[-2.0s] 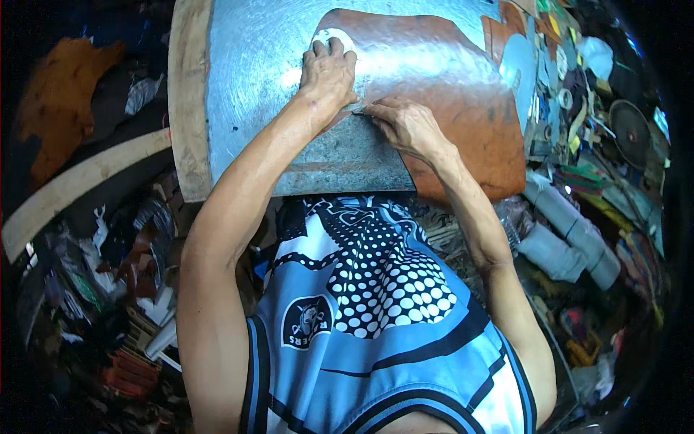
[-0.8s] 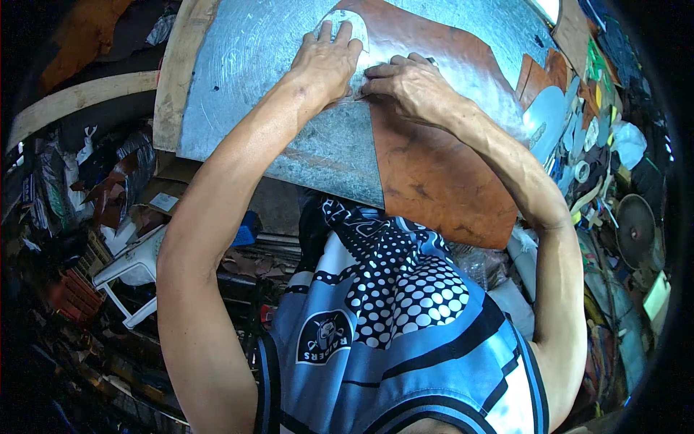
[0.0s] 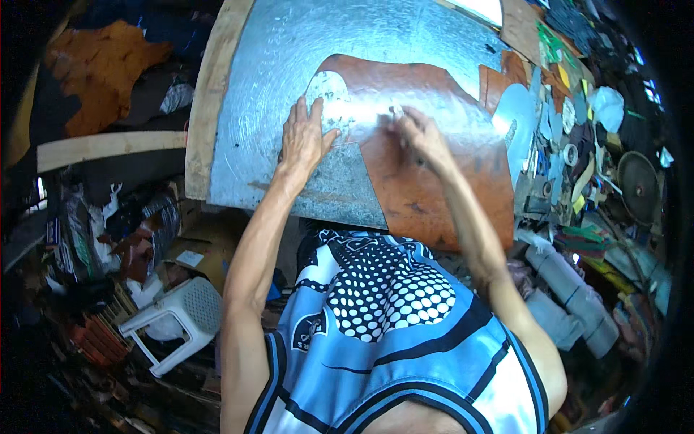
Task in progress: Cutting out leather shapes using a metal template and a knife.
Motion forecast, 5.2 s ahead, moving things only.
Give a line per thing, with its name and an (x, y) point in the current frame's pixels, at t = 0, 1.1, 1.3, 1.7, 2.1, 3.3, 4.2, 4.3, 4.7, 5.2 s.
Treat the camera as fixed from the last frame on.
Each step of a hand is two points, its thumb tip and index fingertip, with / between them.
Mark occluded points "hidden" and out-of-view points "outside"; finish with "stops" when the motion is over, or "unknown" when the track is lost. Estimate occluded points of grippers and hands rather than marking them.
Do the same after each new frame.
metal template: (334, 104) (332, 88) (303, 43) (330, 138) (336, 122) (375, 131) stops
cutting knife: (399, 122) (393, 143) (396, 141) (402, 121) (473, 115) (481, 159) (452, 141) (374, 119) (253, 51) (438, 96)
brown leather cutout: hidden hidden hidden (360, 156) (430, 117) (474, 113) (414, 95) (313, 98) (239, 99) (250, 97)
stack of brown leather cutouts: (514, 66) (514, 66) (514, 66) (514, 66) (514, 66) (510, 69) (247, 100) (247, 102) (247, 102) hidden
left hand: (334, 131)/(315, 98) (316, 70)/(317, 74) (281, 36)/(287, 34) (331, 121)/(344, 112) (343, 108)/(351, 101) (496, 52)/(490, 42) (236, 74)/(231, 61) (227, 67)/(227, 61) (215, 128)/(216, 122) (303, 160)/(297, 141)
right hand: (393, 118)/(386, 115) (382, 140)/(389, 137) (386, 139)/(393, 137) (382, 121)/(380, 114) (462, 116)/(461, 109) (481, 134)/(482, 134) (454, 109)/(456, 102) (363, 89)/(362, 83) (255, 60)/(250, 57) (427, 100)/(432, 91)

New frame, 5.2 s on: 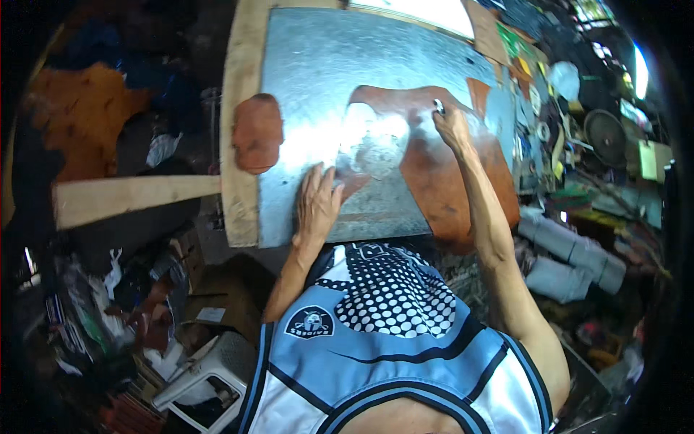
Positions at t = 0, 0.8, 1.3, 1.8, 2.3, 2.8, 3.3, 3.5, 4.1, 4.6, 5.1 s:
metal template: (381, 145) (370, 145) (416, 229) (498, 229) (493, 217) (498, 34) (420, 48) (465, 128) (457, 154) (470, 159) (528, 173)
cutting knife: (439, 109) (457, 219) (465, 246) (495, 251) (509, 244) (503, 192) (479, 106) (479, 181) (471, 211) (474, 208) (500, 224)
large brown leather hide: (447, 163) (447, 163) (447, 163) (454, 173) (442, 160) (491, 102) (381, 58) (391, 76) (396, 103) (404, 106) (406, 112)
left hand: (337, 187)/(328, 168) (385, 166)/(389, 144) (419, 168)/(416, 161) (389, 115)/(386, 86) (395, 95)/(389, 87) (373, 174)/(372, 166) (401, 132)/(403, 140) (405, 155)/(405, 169) (434, 124)/(423, 96) (408, 133)/(398, 106) (452, 244)/(456, 219)
right hand: (432, 114)/(432, 105) (452, 213)/(453, 204) (459, 233)/(455, 229) (508, 237)/(506, 234) (514, 227)/(511, 225) (544, 34)/(542, 23) (475, 71)/(470, 67) (486, 149)/(484, 147) (475, 178)/(472, 180) (486, 179)/(483, 180) (518, 200)/(520, 198)

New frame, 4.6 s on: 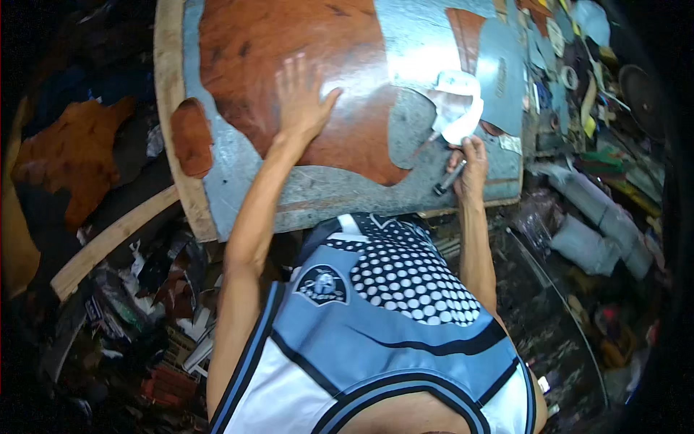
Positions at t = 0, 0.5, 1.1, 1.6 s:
metal template: (458, 106) (530, 137) (452, 134) (447, 127)
cutting knife: (451, 177) (477, 207) (435, 212) (481, 146)
left hand: (346, 93)/(327, 61) (412, 226)/(422, 192) (386, 182)/(384, 145) (365, 178)/(366, 156)
right hand: (468, 140)/(466, 139) (506, 177)/(511, 174) (447, 175)/(454, 169) (474, 141)/(483, 134)

